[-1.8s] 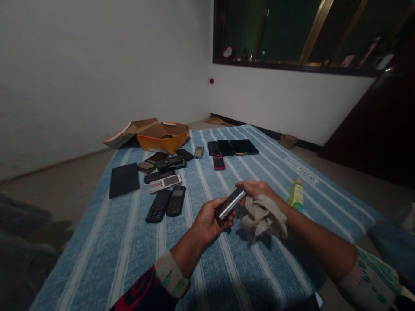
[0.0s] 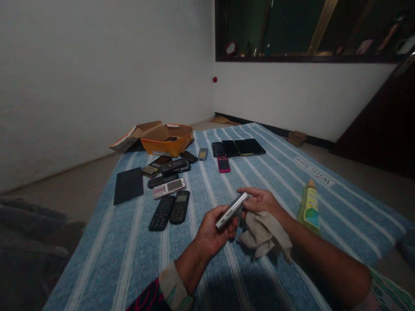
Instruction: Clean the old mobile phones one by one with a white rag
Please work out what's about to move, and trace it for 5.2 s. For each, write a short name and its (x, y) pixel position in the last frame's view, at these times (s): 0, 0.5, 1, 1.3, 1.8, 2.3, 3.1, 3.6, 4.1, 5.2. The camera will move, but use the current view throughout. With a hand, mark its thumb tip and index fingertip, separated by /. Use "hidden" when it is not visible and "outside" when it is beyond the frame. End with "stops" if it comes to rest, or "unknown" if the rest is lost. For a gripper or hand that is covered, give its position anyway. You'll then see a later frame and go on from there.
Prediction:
black and silver keypad phone: (231, 212) (233, 210) (234, 209) (234, 208) (235, 209) (235, 214) (227, 210) (227, 205) (222, 196) (224, 202)
white rag: (265, 235) (265, 234) (265, 234) (265, 235) (266, 237) (272, 239) (264, 228) (260, 228) (257, 209) (241, 191)
right hand: (242, 204)/(235, 193) (243, 203)/(236, 194) (243, 202)/(237, 195) (243, 202)/(237, 195) (244, 202)/(238, 194) (248, 195)/(249, 213) (240, 194)/(242, 206) (239, 197)/(240, 206) (249, 179)/(250, 182) (238, 212)/(225, 197)

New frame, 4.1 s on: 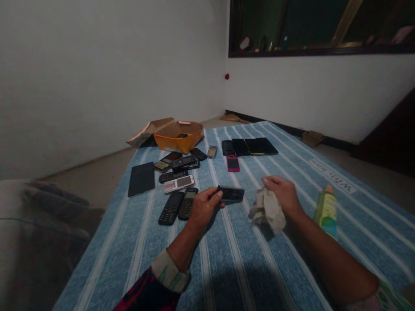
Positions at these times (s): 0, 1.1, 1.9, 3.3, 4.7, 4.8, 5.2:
black and silver keypad phone: (230, 194) (232, 201) (224, 196) (230, 197) (228, 204) (230, 207) (231, 207)
white rag: (267, 211) (250, 191) (235, 185) (244, 187) (241, 208) (247, 204) (248, 194)
left hand: (225, 193)/(226, 194) (227, 207)/(233, 205) (223, 199)/(226, 201) (222, 192)/(223, 200) (232, 212)/(227, 185) (233, 213)/(226, 184) (239, 229)/(226, 186)
right hand: (260, 179)/(260, 182) (247, 212)/(234, 196) (231, 195)/(226, 193) (248, 188)/(239, 182) (242, 203)/(234, 203) (246, 195)/(240, 194) (251, 182)/(249, 178)

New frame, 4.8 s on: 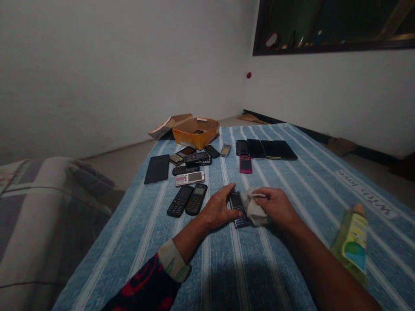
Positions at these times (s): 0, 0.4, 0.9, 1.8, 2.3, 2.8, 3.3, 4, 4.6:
black and silver keypad phone: (238, 209) (239, 209) (235, 202) (227, 204) (228, 200) (232, 201) (228, 206) stops
white rag: (257, 209) (258, 198) (247, 200) (252, 192) (255, 191) (247, 204) (239, 207) (238, 207) (240, 198)
left hand: (241, 216)/(237, 185) (245, 233)/(236, 186) (241, 224)/(233, 180) (227, 213)/(224, 185) (227, 212)/(223, 187) (226, 216)/(226, 189) (233, 212)/(231, 189) (232, 211)/(232, 190) (231, 212)/(229, 188)
right hand: (256, 199)/(250, 197) (264, 187)/(261, 181) (255, 197)/(244, 188) (237, 209)/(227, 198) (241, 203)/(235, 193) (251, 202)/(239, 200) (244, 199)/(233, 199) (236, 206)/(230, 198) (236, 204)/(230, 195)

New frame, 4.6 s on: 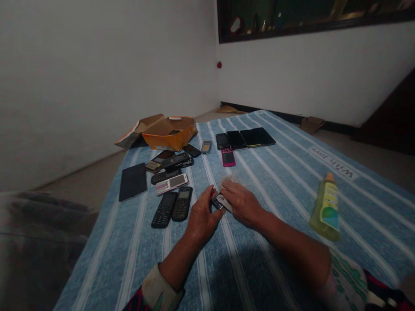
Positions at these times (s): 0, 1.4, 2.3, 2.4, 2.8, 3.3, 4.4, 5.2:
white rag: (228, 194) (228, 193) (235, 193) (233, 197) (237, 191) (229, 183) (232, 191) (230, 196)
left hand: (221, 210)/(215, 186) (223, 205)/(218, 200) (224, 204)/(219, 196) (224, 204)/(219, 197) (222, 204)/(217, 197) (217, 204)/(215, 199) (222, 205)/(219, 198) (222, 202)/(219, 195)
right hand: (224, 201)/(217, 194) (225, 202)/(218, 199) (231, 193)/(230, 193) (229, 196)/(228, 195) (235, 184)/(231, 187) (227, 172)/(224, 171) (229, 188)/(225, 192) (229, 195)/(224, 196)

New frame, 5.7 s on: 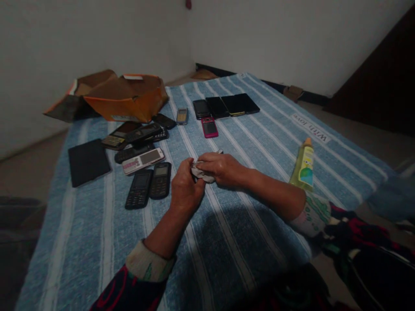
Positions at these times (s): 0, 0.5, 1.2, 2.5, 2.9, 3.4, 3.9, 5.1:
black and silver keypad phone: (194, 175) (195, 174) (197, 177) (198, 175) (198, 176) (197, 177) hidden (202, 173)
white rag: (203, 171) (202, 171) (203, 169) (205, 170) (202, 172) (205, 176) (204, 175) (212, 170)
left hand: (200, 177)/(194, 162) (198, 180)/(194, 165) (197, 183)/(195, 168) (197, 183)/(198, 172) (195, 181)/(198, 174) (196, 184)/(197, 172) (195, 186)/(196, 170) (197, 186)/(198, 183)
right hand: (202, 174)/(197, 175) (206, 171)/(200, 173) (205, 172)/(200, 173) (207, 167)/(204, 167) (198, 182)/(189, 176) (213, 171)/(197, 173) (205, 178)/(192, 176) (212, 164)/(206, 166)

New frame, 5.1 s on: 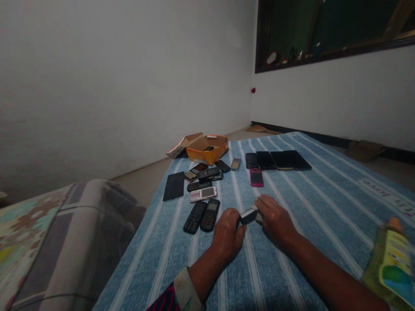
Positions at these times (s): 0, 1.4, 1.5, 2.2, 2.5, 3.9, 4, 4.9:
black and silver keypad phone: (248, 215) (247, 210) (248, 209) hidden hidden (254, 206) stops
white rag: (259, 215) (255, 219) (255, 216) (253, 209) (248, 206) (258, 220) stops
left hand: (241, 227)/(243, 224) (244, 216)/(247, 213) (245, 214)/(249, 212) (249, 212)/(254, 213) (245, 217)/(253, 215) (252, 215)/(258, 212) stops
right hand: (260, 209)/(253, 209) (262, 214)/(248, 204) (263, 213)/(249, 201) (258, 212)/(248, 200) (251, 220)/(240, 209) (255, 211)/(252, 214) (256, 209)/(252, 211) (265, 214)/(257, 216)

